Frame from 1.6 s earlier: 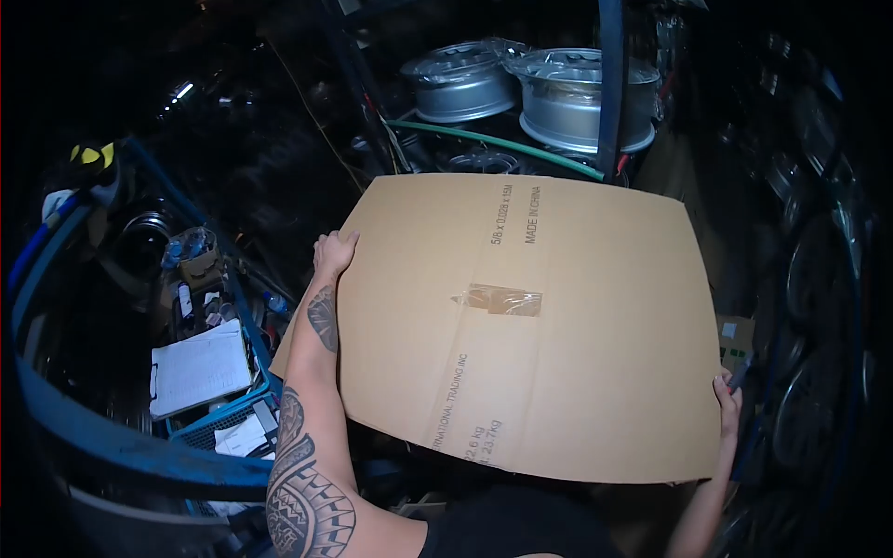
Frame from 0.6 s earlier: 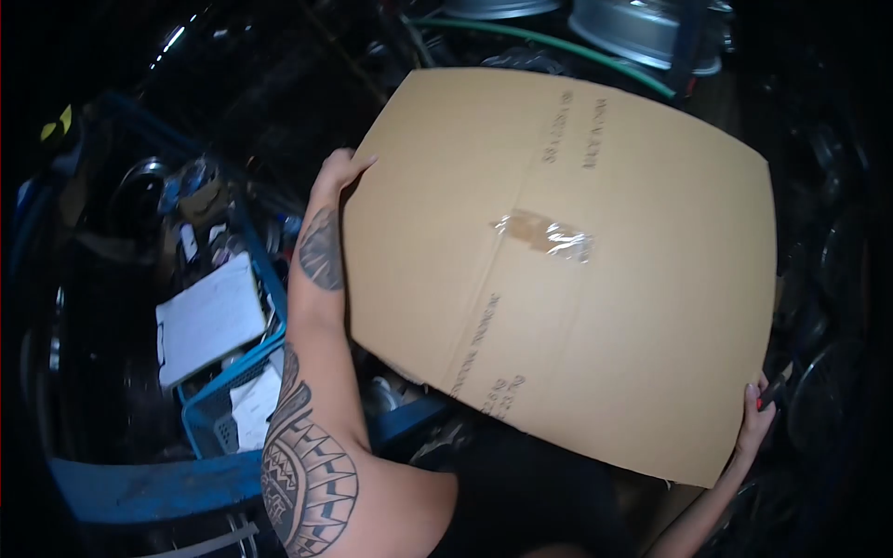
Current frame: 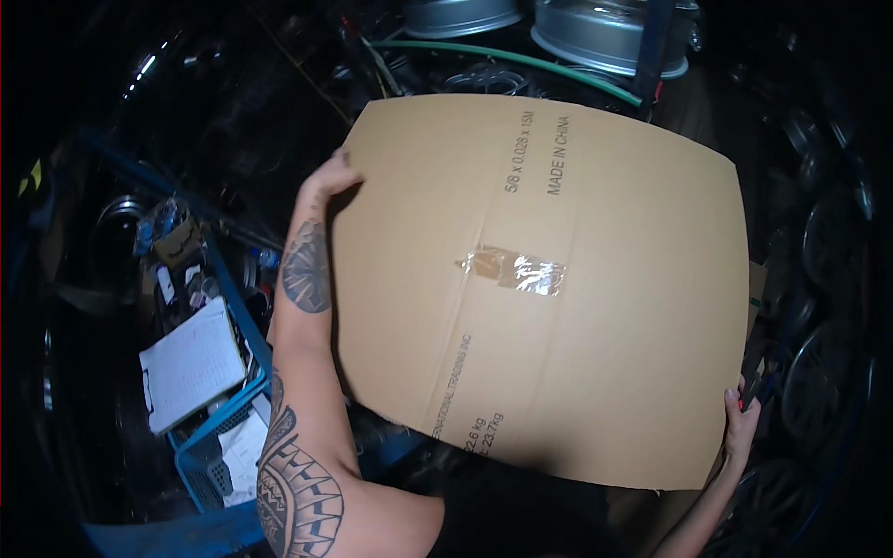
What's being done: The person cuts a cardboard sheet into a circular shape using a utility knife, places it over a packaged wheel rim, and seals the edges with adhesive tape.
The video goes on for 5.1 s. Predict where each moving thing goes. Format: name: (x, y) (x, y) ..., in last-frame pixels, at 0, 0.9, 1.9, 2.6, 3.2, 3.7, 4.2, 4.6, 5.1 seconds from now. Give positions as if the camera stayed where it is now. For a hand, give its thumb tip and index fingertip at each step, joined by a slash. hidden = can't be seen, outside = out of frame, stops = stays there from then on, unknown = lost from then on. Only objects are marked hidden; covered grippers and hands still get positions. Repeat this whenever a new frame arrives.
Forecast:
large printed brown cardboard sheet: (537, 283) (547, 287) (552, 283) (544, 270) (543, 279) (556, 296) (564, 297) (582, 288) (621, 282)
grey and red utility knife: (751, 388) (747, 349) (751, 283) (643, 128) (648, 197) (623, 397) (699, 496) (745, 399) (802, 359)
left hand: (373, 175)/(368, 143) (617, 207)/(602, 159) (616, 203)/(604, 159) (614, 201)/(603, 159) (614, 201)/(602, 159) (617, 203)/(605, 159) (617, 202)/(605, 159) (618, 194)/(601, 154) (645, 114)/(629, 112)
right hand: (730, 391)/(733, 373) (738, 346)/(754, 339) (738, 294)/(761, 284) (651, 141)/(646, 145) (660, 217)/(658, 215) (617, 448)/(636, 403) (686, 516)/(709, 489) (733, 412)/(751, 402) (790, 379)/(806, 364)

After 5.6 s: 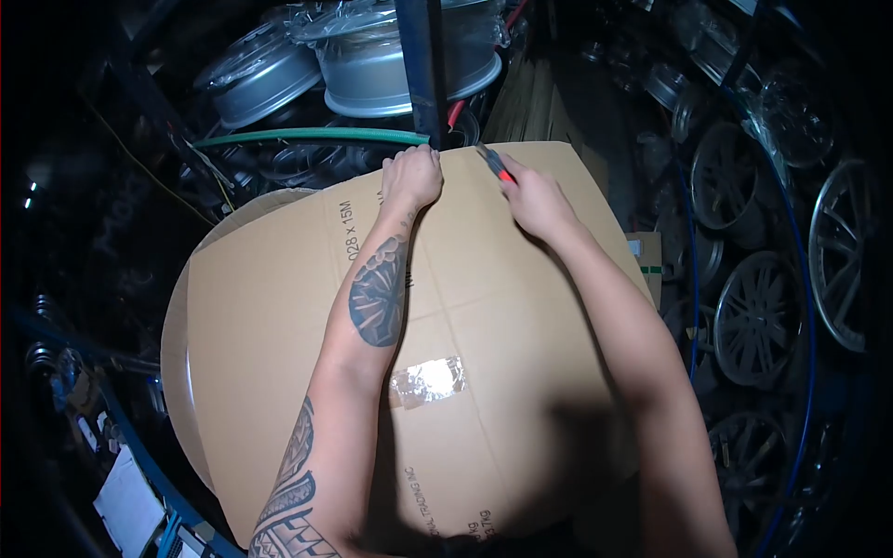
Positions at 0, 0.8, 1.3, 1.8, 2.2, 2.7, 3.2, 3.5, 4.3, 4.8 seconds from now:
large printed brown cardboard sheet: (426, 356) (429, 363) (436, 361) (425, 362) (382, 380) (375, 398) (239, 346) (278, 385) (289, 376) (294, 359)
grey and red utility knife: (497, 166) (486, 189) (550, 324) (600, 504) (673, 463) (557, 329) (414, 128) (336, 197) (321, 190) (321, 195)
left hand: (436, 151)/(425, 158) (432, 157)/(431, 159) (433, 146)/(424, 148) (435, 143)/(425, 144) (445, 176)/(435, 156) (202, 399)/(193, 409) (143, 448)/(155, 449) (214, 499)/(218, 505) (220, 489)/(227, 507) (176, 345)/(163, 341)
right hand: (507, 184)/(503, 157) (497, 191)/(489, 185) (564, 338)/(551, 314) (608, 542)/(608, 514) (674, 475)/(676, 460) (545, 352)/(547, 341) (393, 164)/(390, 141) (336, 213)/(355, 193) (320, 206)/(332, 195) (325, 202)/(334, 191)

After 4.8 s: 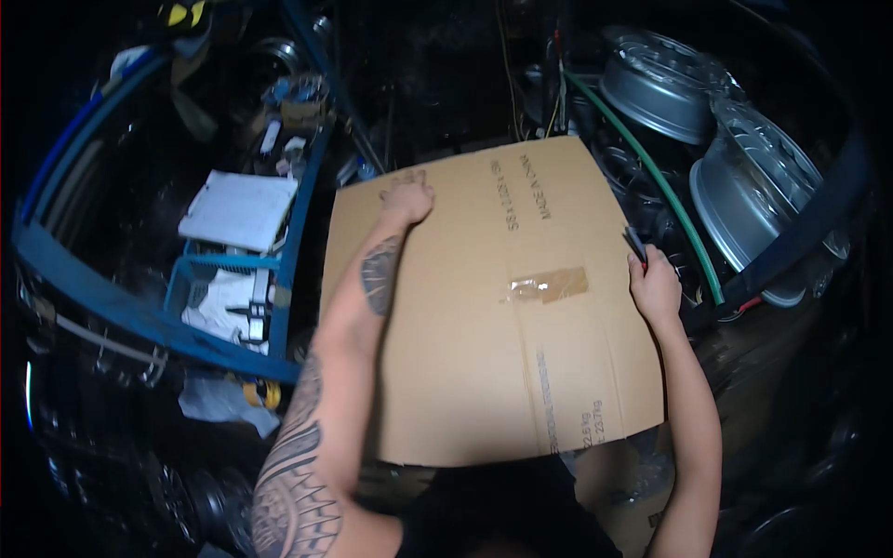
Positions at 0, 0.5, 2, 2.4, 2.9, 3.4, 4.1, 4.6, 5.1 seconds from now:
large printed brown cardboard sheet: (495, 304) (491, 307) (512, 259) (481, 309) (478, 302) (479, 298) (495, 281) stops
grey and red utility knife: (636, 247) (536, 394) (710, 262) (647, 234) (640, 233) (639, 240) (591, 191) (560, 158) (581, 132)
left hand: (428, 187)/(419, 171) (467, 158)/(462, 152) (375, 162)/(356, 165) (338, 304)/(316, 299) (347, 281)/(327, 291) (353, 278)/(326, 279) (471, 156)/(470, 152) (508, 161)/(504, 141) (528, 164)/(523, 156)
right hand: (634, 256)/(645, 254) (545, 384)/(542, 363) (686, 261)/(682, 252) (619, 238)/(635, 235) (620, 232)/(643, 234) (622, 234)/(639, 241) (596, 193)/(592, 171) (550, 167)/(551, 178) (578, 145)/(577, 127)

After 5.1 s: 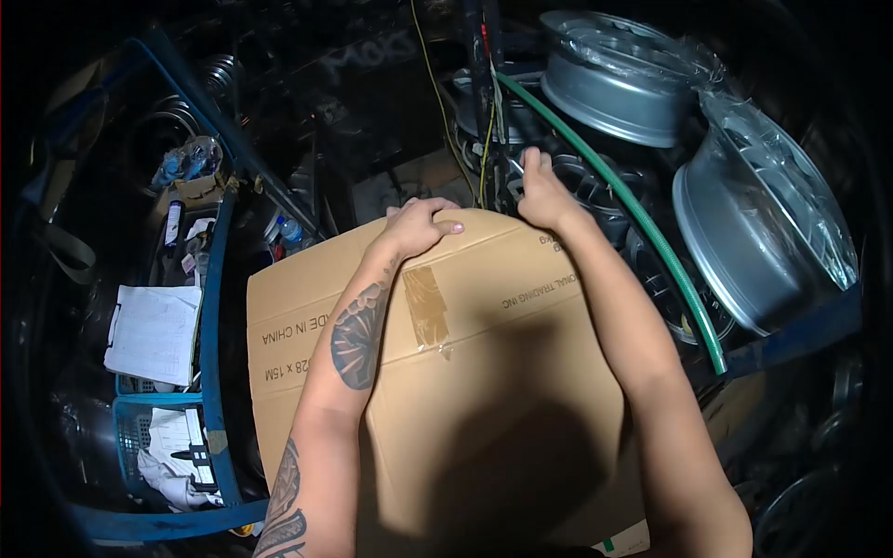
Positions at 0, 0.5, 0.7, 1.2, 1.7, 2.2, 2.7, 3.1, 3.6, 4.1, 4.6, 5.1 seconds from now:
grey and red utility knife: (530, 167) (469, 198) (455, 195) (429, 196) (532, 212) (584, 227) (569, 264) (566, 252) (567, 226) (561, 210) (554, 242) (507, 235)
left hand: (463, 227)/(456, 212) (452, 229)/(386, 181) (450, 231)/(383, 181) (448, 230)/(385, 184) (441, 224)/(440, 206) (475, 201)/(456, 207) (468, 199)/(456, 182) (470, 200)/(458, 183) (469, 199)/(458, 182) (466, 198)/(457, 183) (463, 196)/(455, 184) (458, 191)/(455, 183)
right hand: (527, 186)/(524, 160) (485, 207)/(470, 187) (478, 198)/(455, 184) (456, 190)/(427, 191) (561, 213)/(528, 204) (595, 247)/(590, 217) (564, 237)/(570, 217) (554, 251)/(563, 208) (569, 231)/(563, 229) (552, 187)/(552, 175) (554, 251)/(562, 223) (510, 243)/(509, 221)

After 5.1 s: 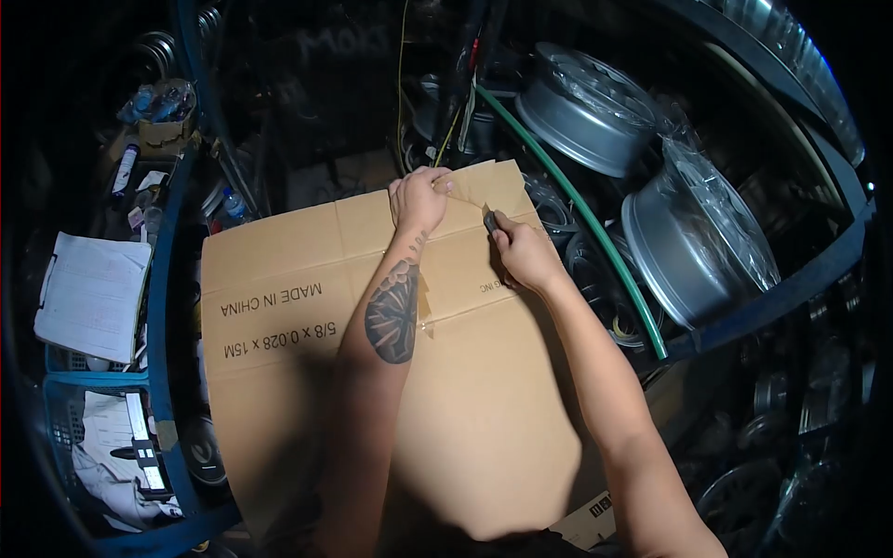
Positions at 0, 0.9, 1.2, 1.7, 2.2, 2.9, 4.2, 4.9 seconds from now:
large printed brown cardboard sheet: (421, 363) (390, 370) (391, 369) (399, 377) (365, 391) (328, 418) (357, 379) (363, 377)
grey and red utility knife: (494, 227) (462, 173) (454, 171) (461, 173) (468, 171) (201, 312) (252, 216) (269, 177)
left hand: (452, 182)/(448, 174) (418, 232)/(386, 196) (287, 253)/(228, 254) (261, 318)/(215, 341) (234, 350)/(236, 344) (232, 347)/(222, 322) (232, 344)/(225, 318) (216, 298)/(203, 301)
right hand: (499, 234)/(495, 216) (470, 182)/(473, 195) (464, 182)/(469, 194) (468, 184)/(471, 195) (473, 186)/(480, 191) (209, 302)/(202, 296) (257, 216)/(267, 220) (269, 193)/(265, 189)

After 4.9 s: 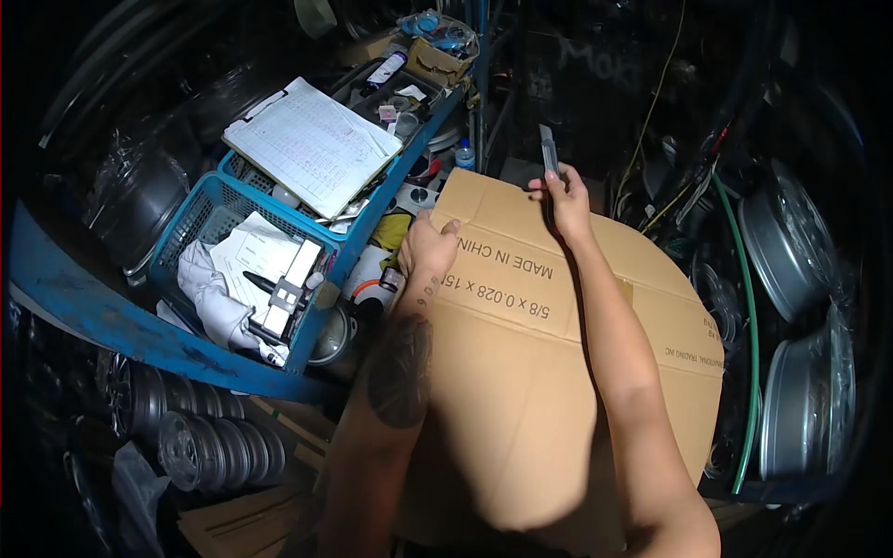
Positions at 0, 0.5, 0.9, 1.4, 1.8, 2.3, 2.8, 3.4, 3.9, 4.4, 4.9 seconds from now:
large printed brown cardboard sheet: (537, 363) (534, 364) (530, 365) (527, 364) (528, 367) (549, 380) (548, 399) (568, 445) (552, 430) (527, 390) (542, 429)
grey and red utility knife: (551, 158) (508, 208) (472, 194) (496, 179) (488, 182) (578, 369) (582, 475) (631, 406) (607, 318) (560, 301) (541, 303)
left hand: (455, 222)/(435, 217) (453, 229)/(440, 218) (447, 220)/(437, 217) (445, 220)/(437, 219) (478, 227)/(451, 218) (484, 247)/(457, 248) (452, 266)/(425, 275) (396, 406)/(375, 412) (499, 557)/(498, 546) outside (399, 507)/(358, 468)
right hand: (547, 170)/(541, 165) (511, 213)/(504, 193) (481, 205)/(474, 177) (502, 202)/(504, 183) (496, 183)/(506, 196) (585, 374)/(568, 387) (588, 493)/(593, 480) (644, 424)/(646, 413) (619, 333)/(629, 334) (570, 320)/(579, 316) (558, 325)/(555, 323)

